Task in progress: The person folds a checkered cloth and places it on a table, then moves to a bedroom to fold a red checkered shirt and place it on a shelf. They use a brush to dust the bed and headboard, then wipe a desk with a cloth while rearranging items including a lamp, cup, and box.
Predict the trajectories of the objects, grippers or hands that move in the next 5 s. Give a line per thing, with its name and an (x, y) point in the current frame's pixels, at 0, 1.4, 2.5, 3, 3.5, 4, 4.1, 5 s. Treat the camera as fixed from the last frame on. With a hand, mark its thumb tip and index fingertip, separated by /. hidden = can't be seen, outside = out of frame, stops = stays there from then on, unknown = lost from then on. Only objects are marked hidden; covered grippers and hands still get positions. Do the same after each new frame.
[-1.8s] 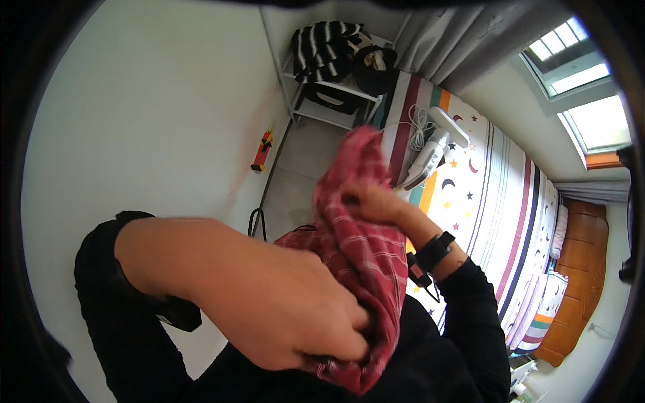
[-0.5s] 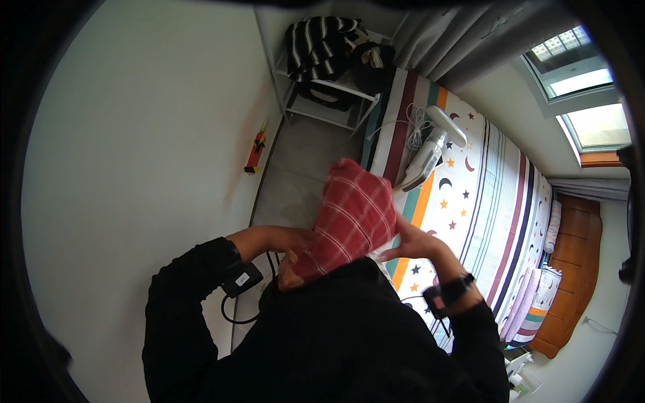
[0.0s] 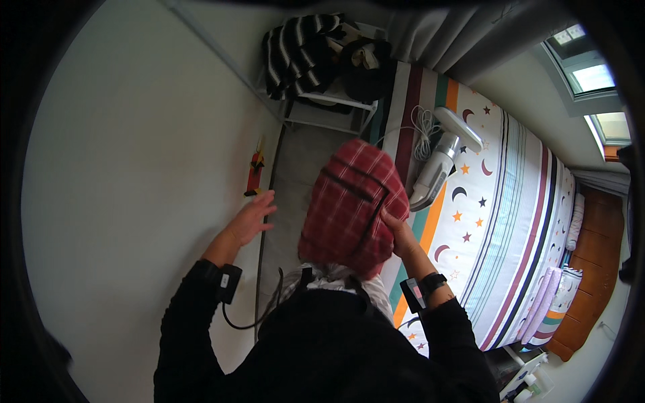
red checkered cloth: (353, 209) (309, 110) stops
white handheld vacuum with cord: (439, 161) (439, 161) (440, 158) (431, 161) (328, 178) (330, 127) (330, 124) hidden
left hand: (270, 199)/(275, 195) (333, 131)/(328, 127) (397, 150)/(393, 146) (382, 180)/(381, 181) (290, 199)/(291, 202) (299, 118)/(298, 115) (301, 107)/(299, 104) (301, 105)/(300, 105)
right hand: (382, 209)/(374, 205) (349, 176)/(345, 173) (424, 184)/(423, 191) (427, 211)/(427, 216) (349, 212)/(351, 219) (327, 145)/(327, 150) (325, 136)/(326, 142) (332, 144)/(336, 142)

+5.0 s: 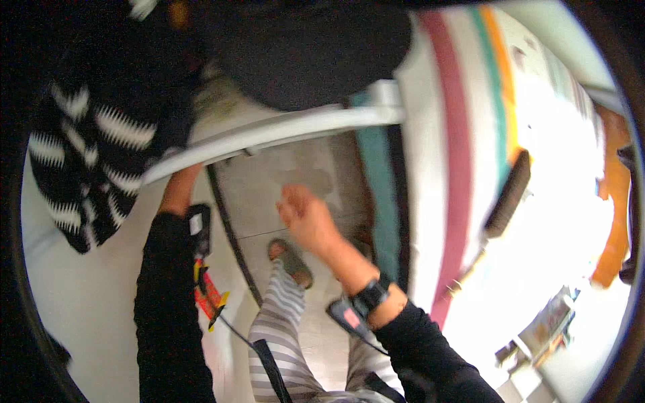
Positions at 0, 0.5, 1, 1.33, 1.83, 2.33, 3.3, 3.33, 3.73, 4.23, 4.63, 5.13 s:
white-handled dusting brush: (499, 214) (493, 202) (508, 99) (511, 133) (324, 311) (348, 319) (358, 242) (366, 240) (489, 170) (493, 172) (483, 163) (378, 292)
black cap: (307, 50) (307, 50) (307, 50) (307, 50) (275, 20) (333, 217) (193, 189) (193, 187) (193, 156) hidden hidden hidden
left hand: (204, 140)/(203, 139) (395, 218)/(383, 187) (417, 246)/(396, 208) (384, 266)/(375, 258) (264, 68)/(248, 86) (286, 317)/(283, 293) (198, 218)/(186, 215) (198, 218)/(187, 216) (180, 163)/(173, 162) (178, 144)/(179, 141) (251, 225)/(252, 221) (234, 230)/(240, 214)
right hand: (284, 205)/(290, 193) (464, 257)/(466, 255) (485, 152)/(487, 149) (504, 226)/(507, 220) (398, 336)/(400, 327) (400, 336)/(401, 329) (421, 281)/(431, 269) (424, 279)/(435, 267) (468, 229)/(480, 223) (467, 229)/(478, 224) (473, 229)/(476, 225) (420, 342)/(430, 329)

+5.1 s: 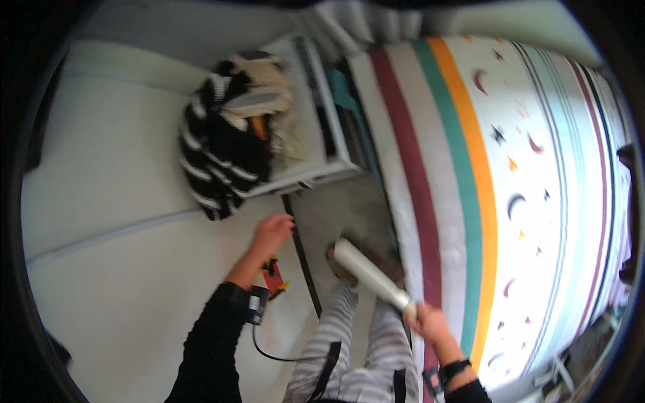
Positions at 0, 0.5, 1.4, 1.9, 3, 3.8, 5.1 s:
white-handled dusting brush: (371, 272) (390, 266) (401, 274) (418, 308) (492, 362) outside (573, 363)
left hand: (287, 224)/(291, 219) (331, 249)/(334, 246) (365, 287)/(368, 280) (382, 308)/(384, 302) (461, 342)/(476, 340) outside/(479, 392) (548, 376)/(547, 369)
right hand: (405, 317)/(416, 310) (415, 310)/(418, 305) (412, 320)/(416, 312) (423, 353)/(427, 346) (467, 383)/(462, 383) outside (560, 380)/(557, 378)

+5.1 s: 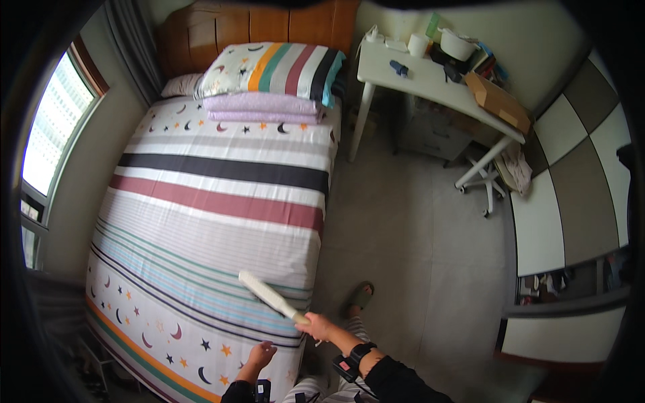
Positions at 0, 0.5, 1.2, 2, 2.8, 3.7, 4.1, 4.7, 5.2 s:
white-handled dusting brush: (268, 295) (385, 135) (345, 41) (342, 2) outside outside outside hidden hidden
blue striped cloth: (399, 69) (399, 69) (399, 69) (399, 69) (399, 69) (399, 69) (399, 69) (420, 63) (371, 45)
left hand: (275, 349)/(270, 343) (373, 177)/(368, 182) (350, 47)/(341, 46) (359, 3)/(358, 4) (326, 3)/(328, 7) (315, 1)/(317, 2) (331, 17)/(332, 21) (365, 56)/(362, 59) (364, 54)/(362, 56)
right hand: (295, 326)/(305, 323) (393, 165)/(401, 168) (392, 56)/(394, 55) (363, 9)/(360, 12) outside outside (365, 31)/(366, 28) (408, 55)/(414, 54) (367, 43)/(367, 40)

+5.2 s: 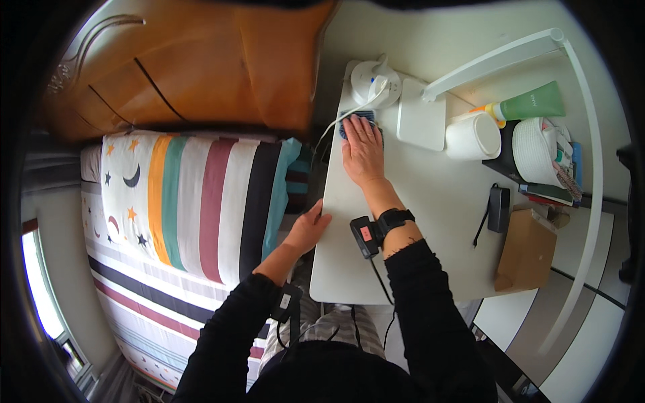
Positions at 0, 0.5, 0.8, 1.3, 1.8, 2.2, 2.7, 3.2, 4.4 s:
blue striped cloth: (358, 123) (325, 262) (333, 287) (371, 245) (411, 197) (404, 90) (390, 69) (373, 139) (363, 61)
left hand: (329, 216)/(326, 198) (306, 209)/(310, 209) (324, 235)/(323, 237) (340, 244)/(328, 239) (331, 239)/(324, 237) (346, 124)/(332, 93) (363, 89)/(356, 60) (354, 88)/(352, 62) (347, 82)/(365, 67)
right hand: (345, 140)/(347, 120) (326, 291)/(317, 277) (346, 309)/(335, 301) (472, 254)/(482, 245) (399, 217)/(410, 198) (405, 94)/(411, 82) (391, 83)/(383, 68) (380, 122)/(374, 113) (375, 95)/(388, 68)

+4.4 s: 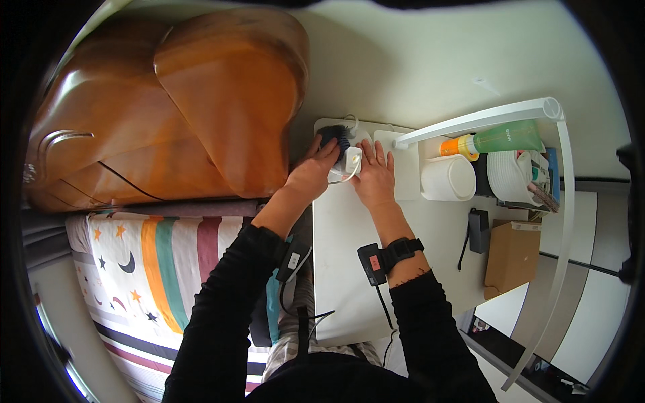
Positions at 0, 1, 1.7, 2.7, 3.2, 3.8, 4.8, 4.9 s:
blue striped cloth: (334, 139) (352, 237) (420, 151) (402, 174) (433, 229) (467, 246) (476, 169) (487, 193)
white cup-shaped container: (448, 178) (448, 178) (448, 178) (448, 178) (448, 178) (471, 176) (429, 236) (438, 239)
left hand: (320, 171)/(337, 150) (343, 267)/(347, 229) (386, 193)/(392, 180) (381, 197)/(383, 187) (391, 199)/(392, 189) (494, 215)/(500, 178) (439, 255)/(451, 225) (440, 260)/(456, 229)
right hand: (350, 177)/(360, 145) (353, 251)/(358, 229) (413, 160)/(416, 141) (395, 196)/(395, 176) (420, 245)/(427, 224) (446, 263)/(449, 246) (456, 176)/(458, 159) (464, 200)/(469, 184)

